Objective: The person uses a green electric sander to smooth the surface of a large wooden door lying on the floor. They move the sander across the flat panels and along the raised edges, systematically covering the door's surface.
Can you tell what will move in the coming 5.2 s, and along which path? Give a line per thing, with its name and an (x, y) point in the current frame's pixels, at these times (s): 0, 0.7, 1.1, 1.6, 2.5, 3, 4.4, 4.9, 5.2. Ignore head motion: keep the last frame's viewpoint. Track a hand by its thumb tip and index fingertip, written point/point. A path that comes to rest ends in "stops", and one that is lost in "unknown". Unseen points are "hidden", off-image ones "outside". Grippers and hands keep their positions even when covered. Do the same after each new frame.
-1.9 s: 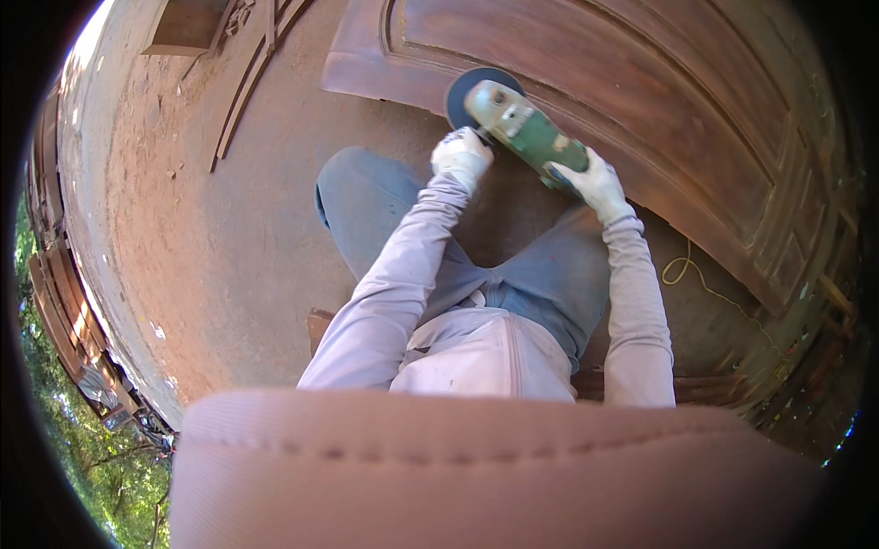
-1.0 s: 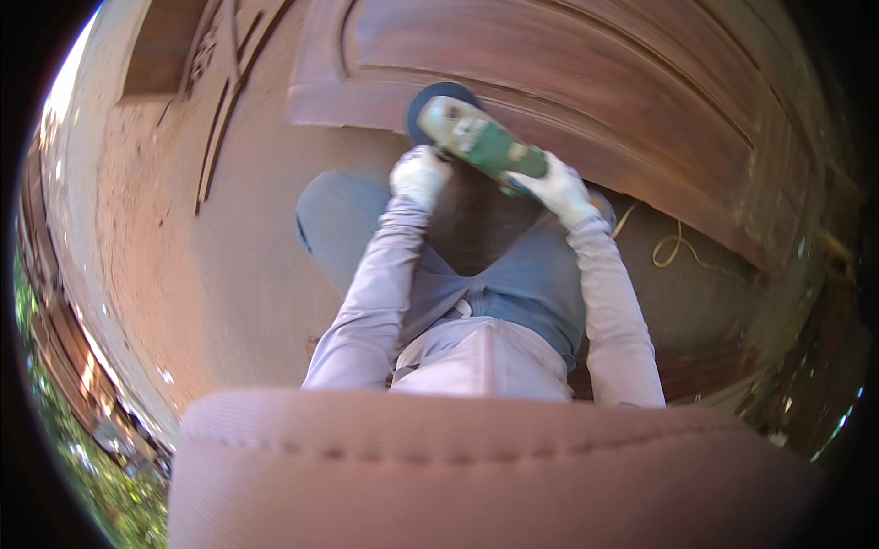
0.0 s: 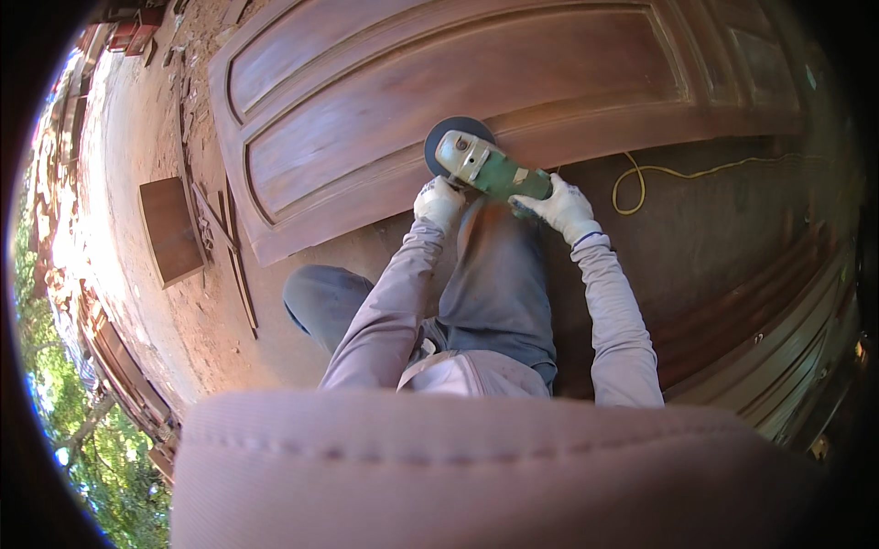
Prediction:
green electric sander: (483, 165) (669, 164) (664, 158) (614, 167) (720, 168) (600, 173) (553, 184) (537, 195) (602, 189)
left hand: (459, 189)/(454, 188) (636, 166)/(633, 164) (631, 161)/(626, 159) (584, 182)/(574, 181) (694, 163)/(689, 159) (573, 184)/(562, 184) (521, 205)/(512, 207) (509, 218)/(501, 220) (569, 204)/(562, 205)
right hand: (516, 202)/(546, 178) (682, 203)/(687, 198) (680, 198)/(681, 197) (643, 210)/(656, 197) (728, 205)/(725, 210) (632, 215)/(647, 204) (589, 219)/(605, 200) (572, 226)/(589, 204) (629, 227)/(638, 212)

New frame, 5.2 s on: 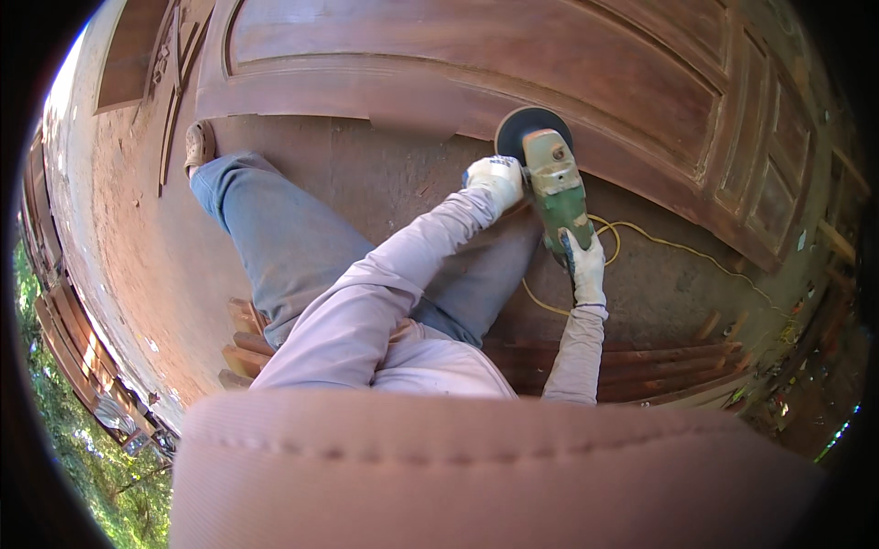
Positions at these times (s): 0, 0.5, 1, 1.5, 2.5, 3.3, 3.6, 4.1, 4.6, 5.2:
green electric sander: (556, 187) (542, 167) (407, 116) (509, 160) (372, 101) (377, 115) (414, 121) (495, 155) (427, 139) (393, 136)
left hand: (518, 182)/(510, 180) (494, 163)/(493, 159) (371, 134)/(369, 137) (468, 170)/(465, 169) (342, 129)/(341, 132) (354, 132)/(350, 135) (385, 128)/(383, 130) (461, 145)/(463, 144) (393, 139)/(393, 137) (370, 143)/(367, 143)
right hand: (563, 233)/(577, 224) (544, 211)/(553, 207) (430, 154)/(463, 140) (529, 205)/(545, 191) (398, 128)/(430, 105) (391, 148)/(436, 133) (423, 156)/(454, 151) (490, 190)/(498, 193) (427, 176)/(453, 174) (399, 170)/(433, 166)

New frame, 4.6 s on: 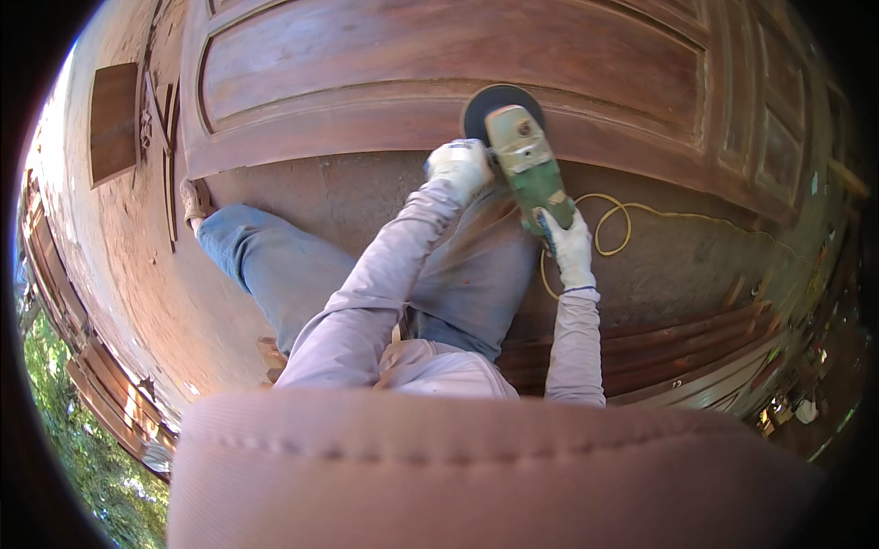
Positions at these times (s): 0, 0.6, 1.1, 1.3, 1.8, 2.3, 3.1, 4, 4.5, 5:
green electric sander: (526, 162) (478, 162) (614, 183) (565, 173) (446, 138) (652, 182) (643, 182) (700, 215) (619, 193) (675, 179)
left hand: (481, 166)/(475, 162) (444, 173)/(435, 172) (571, 175)/(564, 169) (524, 174)/(515, 169) (420, 151)/(410, 151) (625, 175)/(616, 170) (616, 172)/(607, 165) (685, 205)/(677, 198) (597, 180)/(586, 169) (642, 172)/(619, 162)
right hand: (538, 213)/(559, 204) (505, 211)/(535, 196) (611, 226)/(613, 223) (572, 222)/(584, 214) (480, 190)/(514, 179) (657, 225)/(655, 221) (648, 226)/(647, 222) (696, 247)/(685, 252) (621, 236)/(624, 232) (690, 250)/(696, 239)

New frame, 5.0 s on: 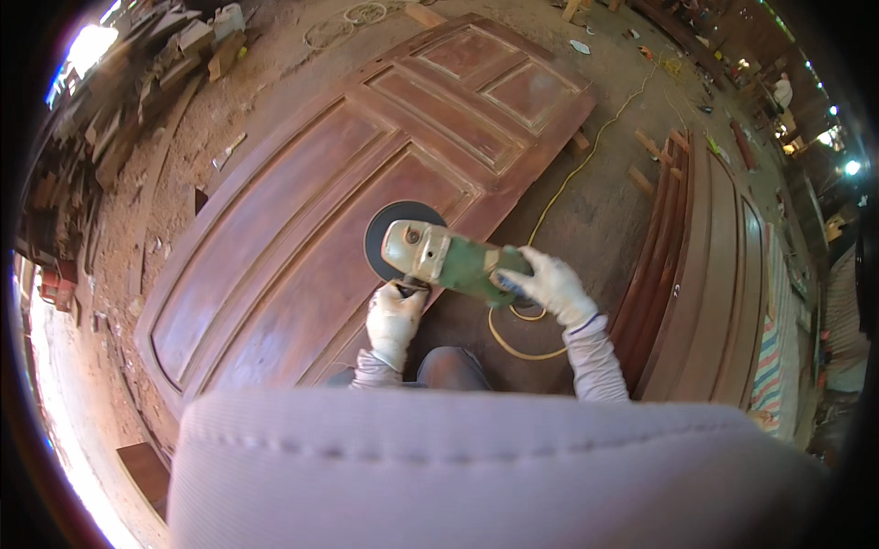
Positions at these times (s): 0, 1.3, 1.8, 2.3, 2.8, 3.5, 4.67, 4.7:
green electric sander: (445, 259) (490, 207) (690, 52) (699, 9) (650, 24) (509, 79) (548, 65) (544, 66)
left hand: (426, 285)/(418, 294) (408, 304)/(404, 304) (649, 110)/(641, 108) (686, 19)/(675, 32) (645, 26)/(637, 35) (502, 92)/(495, 99) (535, 71)/(534, 74) (531, 73)/(530, 76)
right hand: (498, 275)/(513, 252) (728, 122)/(660, 136) (782, 55)/(732, 48) (751, 18)/(730, 9) (683, 30)/(670, 33) (538, 80)/(533, 76) (566, 74)/(568, 77) (563, 76)/(566, 79)

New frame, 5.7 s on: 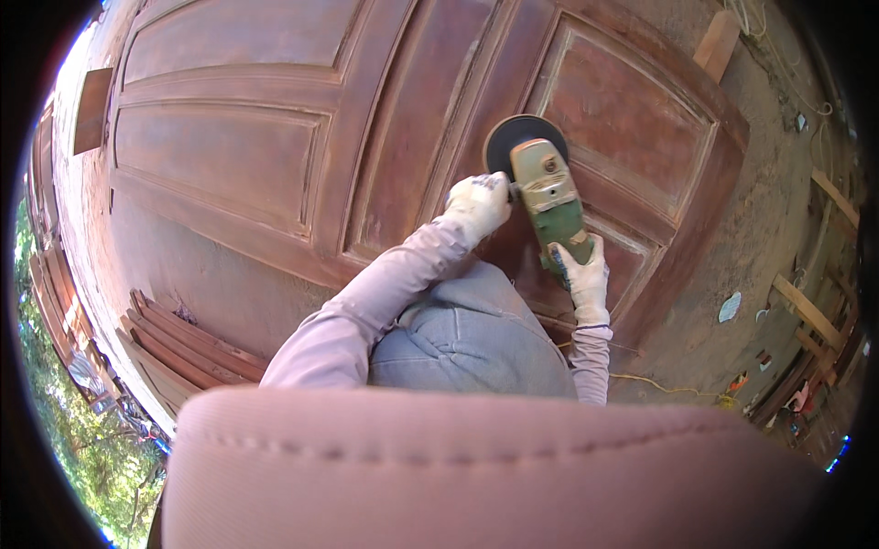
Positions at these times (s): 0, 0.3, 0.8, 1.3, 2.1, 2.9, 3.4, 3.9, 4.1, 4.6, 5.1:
green electric sander: (549, 198) (548, 131) (585, 16) (528, 136) (571, 74) outside (623, 42) (707, 120) (688, 98) (606, 34) (720, 141)
left hand: (505, 200)/(497, 193) (504, 136)/(491, 135) (533, 15)/(526, 16) (491, 147)/(480, 145) (529, 72)/(517, 73) outside (576, 32)/(569, 29) (679, 91)/(675, 92) (654, 70)/(650, 72) (560, 24)/(551, 21) (695, 113)/(692, 113)
right hand: (554, 245)/(580, 236) (563, 177)/(591, 167) (601, 45)/(615, 51) (553, 179)/(583, 168) (588, 112)/(604, 117) outside (638, 73)/(646, 85) (707, 149)/(701, 157) (692, 131)/(689, 140) (627, 62)/(644, 81) (719, 170)/(715, 179)

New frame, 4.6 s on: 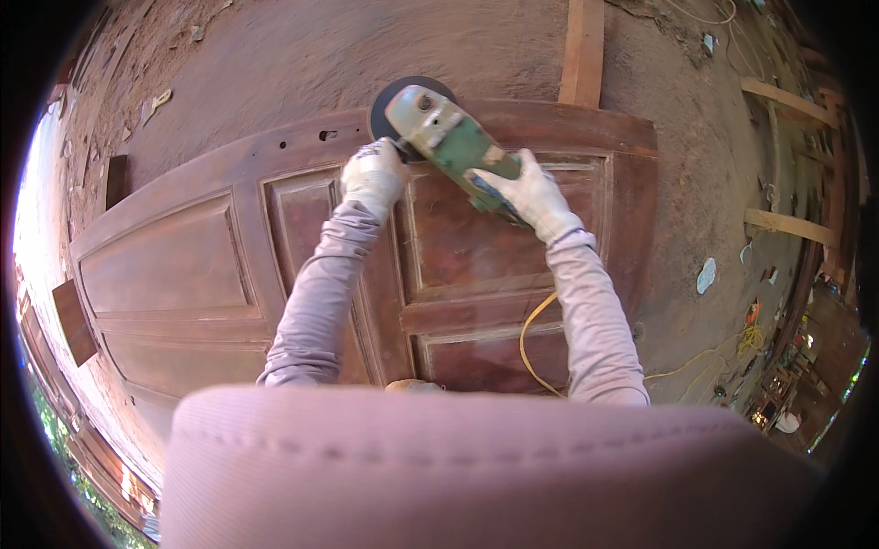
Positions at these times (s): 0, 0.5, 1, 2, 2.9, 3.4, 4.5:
green electric sander: (449, 141) (626, 163) (665, 187) (643, 163) (503, 136) (320, 142) (293, 279)
left hand: (400, 160)/(392, 157) (585, 155)/(583, 151) (635, 169)/(632, 163) (607, 149)/(601, 141) (453, 153)/(448, 147) (288, 174)/(287, 175) (294, 308)/(291, 308)
right hand: (477, 178)/(512, 164) (635, 198)/(635, 200) (668, 216)/(660, 221) (656, 188)/(653, 193) (525, 170)/(542, 172) (337, 166)/(394, 141) (317, 301)/(341, 252)

